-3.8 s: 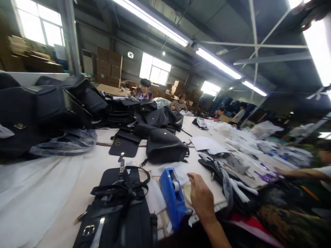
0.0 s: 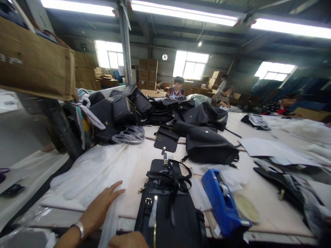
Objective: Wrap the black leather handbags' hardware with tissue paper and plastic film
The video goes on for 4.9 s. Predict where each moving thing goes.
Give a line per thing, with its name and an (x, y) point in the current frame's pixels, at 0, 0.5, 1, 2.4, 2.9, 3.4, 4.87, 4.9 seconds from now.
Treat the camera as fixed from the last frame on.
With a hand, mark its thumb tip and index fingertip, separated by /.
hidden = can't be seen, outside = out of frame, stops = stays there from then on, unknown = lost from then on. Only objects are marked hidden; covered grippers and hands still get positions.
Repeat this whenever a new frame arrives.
black leather handbag with gold buckles: (167, 207) (167, 207) (167, 207) (167, 197) (167, 200) (163, 197) (155, 182) (154, 182)
clear plastic film sleeve: (113, 217) (120, 224) (131, 235) (137, 213) (138, 214) (126, 213) (136, 182) (136, 179)

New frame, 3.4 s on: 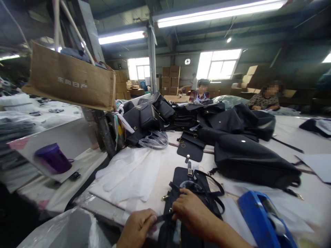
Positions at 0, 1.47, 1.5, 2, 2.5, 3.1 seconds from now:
black leather handbag with gold buckles: (190, 214) (184, 195) (183, 195) (188, 188) (187, 189) (193, 205)
clear plastic film sleeve: (153, 220) (164, 190) (164, 187) (167, 174) stops
clear plastic film sleeve: hidden hidden hidden hidden (114, 171) (126, 185)
left hand: (157, 214)/(156, 231) (155, 189)/(156, 184) (150, 187)/(152, 182) (104, 170)/(102, 165) (110, 170)/(107, 175) (126, 176)/(123, 185)
right hand: (175, 217)/(175, 220) (171, 190)/(171, 193) (173, 186)/(173, 190) (184, 178)/(178, 170) (166, 186)/(170, 190) (125, 195)/(127, 178)

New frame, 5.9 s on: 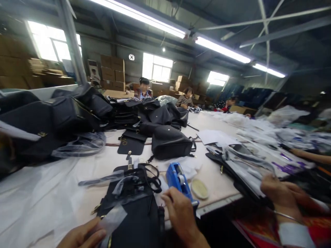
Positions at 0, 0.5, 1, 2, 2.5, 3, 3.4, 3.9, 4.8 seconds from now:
black leather handbag with gold buckles: (130, 212) (130, 212) (130, 212) (130, 212) (131, 217) (125, 217) (126, 217) (126, 216) (123, 215)
clear plastic film sleeve: hidden hidden (118, 226) outside (102, 241) (105, 234) (107, 233) (105, 233) hidden
right hand: (166, 196)/(167, 202) (216, 199)/(202, 188) (150, 204)/(155, 212) (109, 242)/outside (152, 205)/(147, 209) (131, 222)/(119, 219) (127, 228)/(119, 219) (127, 230)/(118, 217) (125, 214)/(124, 218)

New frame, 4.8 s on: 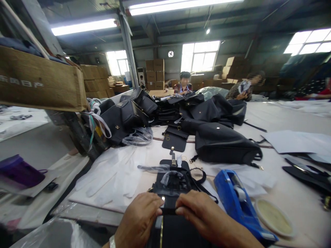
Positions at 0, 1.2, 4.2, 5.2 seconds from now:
black leather handbag with gold buckles: (173, 208) (175, 194) (178, 225) (175, 220)
left hand: (160, 213)/(167, 207) (168, 193)/(168, 202) outside outside
right hand: (179, 211)/(178, 214) (182, 202)/(175, 194) outside outside

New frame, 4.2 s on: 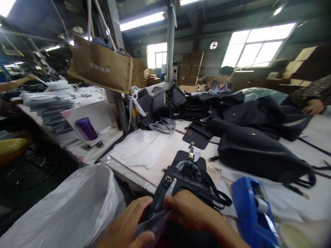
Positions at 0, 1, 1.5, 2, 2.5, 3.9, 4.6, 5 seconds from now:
black leather handbag with gold buckles: (186, 198) (183, 194) (188, 193) (187, 191) (184, 191) (185, 186) (189, 186) (189, 184)
clear plastic film sleeve: (153, 225) (153, 220) (149, 211) (145, 201) (144, 196) (157, 177) (167, 174) (169, 174)
left hand: (156, 233)/(156, 207) (152, 215)/(153, 218) unknown
right hand: (173, 216)/(168, 212) (171, 213)/(171, 210) (156, 220)/(160, 213) (171, 197)/(170, 198) (166, 202)/(164, 189) (171, 175)/(170, 176) (171, 173)/(171, 173) (177, 172)/(176, 173)

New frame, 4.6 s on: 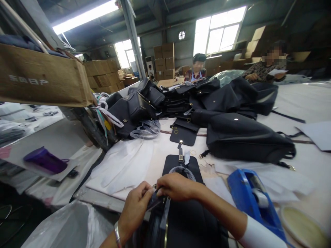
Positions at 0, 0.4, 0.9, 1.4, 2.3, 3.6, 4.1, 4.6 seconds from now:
black leather handbag with gold buckles: (182, 207) (182, 202) (184, 197) (184, 200) (185, 201) (186, 204) stops
clear plastic film sleeve: (154, 199) (158, 196) (162, 191) (163, 190) (170, 189) (172, 191) (170, 202) (168, 207)
left hand: (153, 188)/(152, 197) (155, 186)/(154, 195) (159, 184)/(158, 192) (161, 181)/(159, 189) (169, 179)/(168, 185) (171, 181)/(172, 183) (177, 188)/(182, 198) (178, 191)/(182, 197)
right hand: (159, 196)/(160, 195) (167, 190)/(167, 190) (173, 194)/(168, 185) (172, 189)/(167, 180) (177, 185)/(178, 186) (184, 189)/(181, 185) (188, 195)/(183, 193) (187, 198)/(181, 189)

